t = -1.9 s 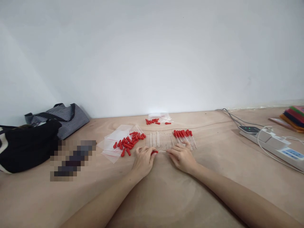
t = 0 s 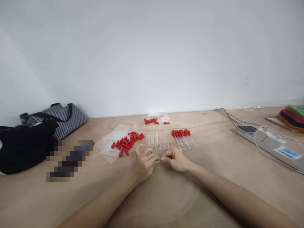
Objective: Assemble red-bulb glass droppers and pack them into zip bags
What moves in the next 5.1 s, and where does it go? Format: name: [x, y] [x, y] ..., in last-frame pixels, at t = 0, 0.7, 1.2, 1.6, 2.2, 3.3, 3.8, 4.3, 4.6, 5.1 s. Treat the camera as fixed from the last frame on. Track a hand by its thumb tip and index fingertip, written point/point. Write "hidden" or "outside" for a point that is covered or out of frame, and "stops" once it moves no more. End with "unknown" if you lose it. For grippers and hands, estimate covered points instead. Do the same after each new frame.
red rubber bulb: [157, 160] [155, 156] [153, 155] [170, 133] stops
glass dropper tube: [162, 160] [162, 156] [161, 156] [173, 142] hidden hidden hidden [174, 141] stops
red rubber bulb: hidden hidden hidden hidden hidden [147, 147] [149, 147] [151, 158] [154, 156] [154, 155]
glass dropper tube: hidden hidden hidden hidden hidden [169, 145] [165, 154] [164, 155] [163, 155] [161, 155]
pile of red rubber bulbs: [127, 142] [127, 142] [127, 142] [127, 142] [129, 142] [136, 141] [134, 143] stops
left hand: [158, 159]/[160, 161] [157, 157]/[157, 159] [155, 155]/[156, 157] [143, 148]/[143, 142] [128, 137]/[125, 134] [141, 152]/[143, 148] [148, 148]/[149, 148] [154, 159]/[155, 158] [155, 158]/[157, 158] [154, 156]/[154, 158]
right hand: [162, 158]/[162, 165] [163, 155]/[163, 161] [164, 157]/[163, 159] [173, 138]/[174, 140] [174, 140]/[174, 143] [174, 143]/[175, 146] [173, 155]/[175, 157] [165, 159]/[167, 154] [165, 155]/[167, 155] [164, 155]/[163, 158]

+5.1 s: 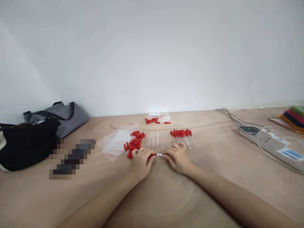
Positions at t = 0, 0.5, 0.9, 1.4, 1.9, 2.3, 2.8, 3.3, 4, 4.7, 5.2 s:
red rubber bulb: [154, 155] [153, 156] [155, 158] [155, 159] [154, 157] [155, 159] [154, 154] [169, 133] stops
glass dropper tube: [162, 155] [161, 156] [161, 158] [161, 159] [162, 157] [161, 158] [163, 155] [171, 140] stops
red rubber bulb: hidden hidden hidden hidden hidden hidden hidden [142, 149] [144, 148] [154, 156] [154, 156]
glass dropper tube: hidden hidden hidden hidden hidden hidden hidden hidden [167, 142] [166, 151] [162, 154]
left hand: [155, 156]/[155, 157] [155, 157]/[155, 158] [156, 159]/[156, 161] [157, 159]/[156, 161] [155, 158]/[156, 159] [156, 159]/[157, 162] [154, 156]/[154, 151] [142, 152]/[143, 148] [145, 148]/[146, 148] [155, 157]/[156, 157] [155, 156]/[155, 157]
right hand: [165, 155]/[164, 157] [164, 157]/[163, 159] [164, 157]/[164, 161] [162, 157]/[163, 164] [162, 157]/[162, 160] [163, 157]/[164, 163] [166, 155]/[166, 157] [172, 138]/[171, 139] [169, 139]/[170, 140] [173, 154]/[167, 153] [168, 157]/[161, 157]

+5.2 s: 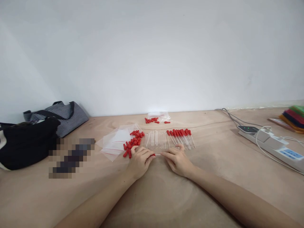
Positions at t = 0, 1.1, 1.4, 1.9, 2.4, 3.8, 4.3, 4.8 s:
red rubber bulb: [153, 155] [155, 158] [156, 158] [154, 157] [168, 133] stops
glass dropper tube: [161, 154] [161, 158] [160, 158] [162, 157] [171, 141] stops
red rubber bulb: hidden hidden hidden hidden hidden [140, 153] [155, 156] [153, 154]
glass dropper tube: hidden hidden hidden hidden hidden [167, 142] [164, 154] [161, 154]
left hand: [155, 156]/[155, 157] [156, 158]/[156, 162] [157, 158]/[158, 160] [154, 157]/[158, 155] [144, 153]/[145, 148] [138, 154]/[140, 155] [154, 158]/[156, 157] [153, 156]/[155, 156]
right hand: [167, 157]/[160, 156] [163, 157]/[161, 162] [162, 157]/[162, 164] [165, 157]/[162, 158] [171, 139]/[171, 139] [171, 140]/[175, 145] [171, 155]/[169, 157] [167, 158]/[162, 157]

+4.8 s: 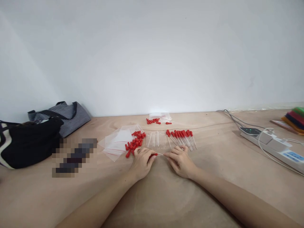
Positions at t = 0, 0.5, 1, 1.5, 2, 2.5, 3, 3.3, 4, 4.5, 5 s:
red rubber bulb: [155, 155] [156, 158] [157, 160] [158, 162] [155, 158] [169, 134] stops
glass dropper tube: [162, 155] [162, 158] [163, 160] [163, 162] [163, 158] [173, 141] hidden hidden hidden hidden hidden
red rubber bulb: hidden hidden hidden hidden hidden hidden [133, 153] [134, 155] [156, 155] [155, 152] [154, 152]
glass dropper tube: hidden hidden hidden hidden hidden hidden hidden [167, 142] [167, 148] [164, 152] [161, 153]
left hand: [155, 156]/[156, 157] [156, 158]/[157, 161] [158, 161]/[158, 163] [159, 163]/[159, 165] [154, 158]/[155, 159] [143, 152]/[143, 147] [137, 155]/[137, 150] [132, 154]/[135, 156] [156, 156]/[158, 154] [154, 153]/[157, 153] [155, 153]/[157, 154]
right hand: [169, 158]/[164, 157] [167, 157]/[164, 159] [166, 158]/[167, 163] [164, 159]/[165, 168] [168, 158]/[168, 162] [177, 139]/[178, 144] [173, 138]/[175, 140] [169, 141]/[172, 142] [174, 148]/[171, 148] [171, 151]/[167, 152] [166, 156]/[164, 157]

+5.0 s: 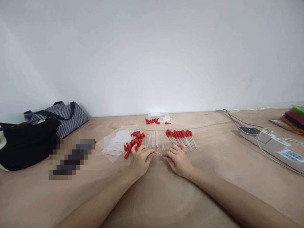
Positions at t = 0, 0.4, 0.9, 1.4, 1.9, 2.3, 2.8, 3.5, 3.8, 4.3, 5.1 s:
red rubber bulb: [153, 153] [155, 157] [155, 158] [153, 155] [158, 144] [168, 133] hidden hidden hidden hidden hidden
glass dropper tube: [160, 154] [161, 157] [161, 158] [162, 155] [167, 146] [171, 141] hidden hidden hidden hidden hidden
red rubber bulb: hidden hidden hidden hidden hidden hidden [135, 148] [137, 151] [149, 160] [153, 156] [154, 156]
glass dropper tube: hidden hidden hidden hidden hidden hidden [164, 141] [165, 145] [168, 153] [166, 154] [161, 157]
left hand: [154, 153]/[156, 154] [155, 157]/[157, 159] [156, 157]/[157, 160] [156, 156]/[155, 154] [151, 157]/[151, 146] [143, 153]/[144, 145] [139, 150]/[136, 146] [138, 151]/[136, 154] [148, 162]/[147, 163] [152, 156]/[154, 158] [155, 157]/[157, 159]
right hand: [166, 156]/[163, 157] [169, 156]/[163, 157] [164, 156]/[162, 160] [163, 154]/[162, 159] [170, 146]/[170, 149] [176, 138]/[176, 139] [166, 137]/[168, 138] [167, 148]/[169, 149] [172, 154]/[173, 157] [170, 155]/[167, 156] [164, 159]/[162, 159]

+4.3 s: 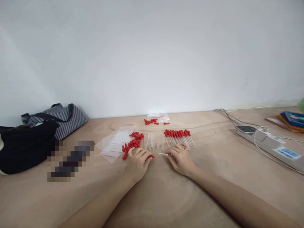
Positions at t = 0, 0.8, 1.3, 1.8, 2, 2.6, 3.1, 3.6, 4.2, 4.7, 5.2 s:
red rubber bulb: [152, 156] [153, 156] [154, 160] [155, 162] [155, 160] [154, 152] [169, 134] hidden hidden hidden hidden
glass dropper tube: [165, 155] [160, 157] [160, 159] [160, 161] [159, 160] [162, 153] [174, 141] hidden hidden hidden hidden
left hand: [151, 157]/[153, 158] [154, 157]/[156, 159] [155, 160]/[156, 162] [156, 161]/[157, 165] [157, 161]/[157, 163] [153, 160]/[152, 150] [143, 154]/[143, 149] [136, 150]/[134, 146] [135, 148]/[132, 146] [132, 144]/[131, 140] [134, 143]/[136, 143]
right hand: [169, 155]/[166, 156] [163, 159]/[161, 159] [165, 160]/[162, 161] [161, 159]/[163, 164] [161, 159]/[162, 164] [165, 153]/[166, 155] [176, 138]/[177, 143] [176, 141]/[178, 146] [165, 138]/[168, 140] [165, 141]/[166, 142] [165, 141]/[166, 143]

